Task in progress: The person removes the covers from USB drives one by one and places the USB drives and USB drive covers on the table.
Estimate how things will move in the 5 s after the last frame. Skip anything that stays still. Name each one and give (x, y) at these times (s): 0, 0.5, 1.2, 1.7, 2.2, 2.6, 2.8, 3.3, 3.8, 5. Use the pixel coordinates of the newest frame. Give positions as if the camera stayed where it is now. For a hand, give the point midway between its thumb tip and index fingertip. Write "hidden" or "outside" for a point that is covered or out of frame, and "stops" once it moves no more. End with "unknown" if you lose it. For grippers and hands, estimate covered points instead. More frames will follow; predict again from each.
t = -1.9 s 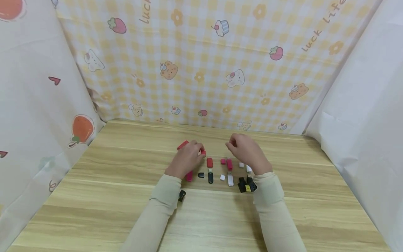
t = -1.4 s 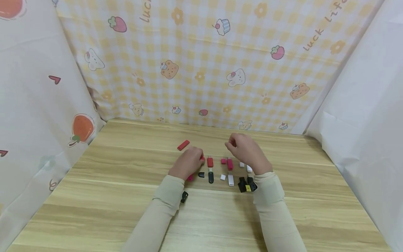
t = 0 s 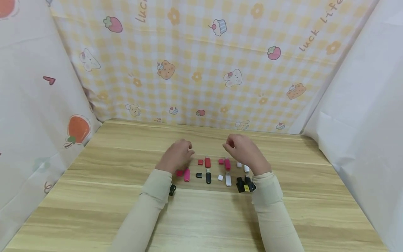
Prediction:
red USB drive: hidden hidden hidden hidden hidden (202, 139) (207, 141) (210, 144) (205, 145) (201, 152)
red USB cap: hidden hidden hidden hidden hidden (204, 131) (207, 132) (208, 138) (199, 142) (194, 150)
left hand: (190, 152) (183, 143) (182, 144) (182, 143) (191, 137) (203, 135) (207, 135) (208, 140) (197, 144) (193, 153)
right hand: (224, 149) (223, 149) (223, 149) (222, 149) (222, 149) (220, 147) (216, 146) (208, 151) (207, 152) (199, 157)

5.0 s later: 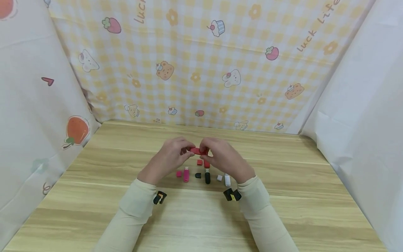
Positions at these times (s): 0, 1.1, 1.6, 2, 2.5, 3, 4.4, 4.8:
red USB drive: (200, 152) (208, 145) (202, 146) (193, 152) (188, 152) hidden (187, 160) (187, 160)
red USB cap: (193, 150) (182, 143) (180, 144) (177, 143) (178, 142) (177, 143) (178, 147) (180, 151)
left hand: (192, 153) (181, 146) (180, 148) (176, 148) (177, 148) (176, 147) (177, 151) (179, 154)
right hand: (198, 157) (207, 152) (199, 153) (190, 158) (187, 157) (185, 160) (187, 154) (195, 152)

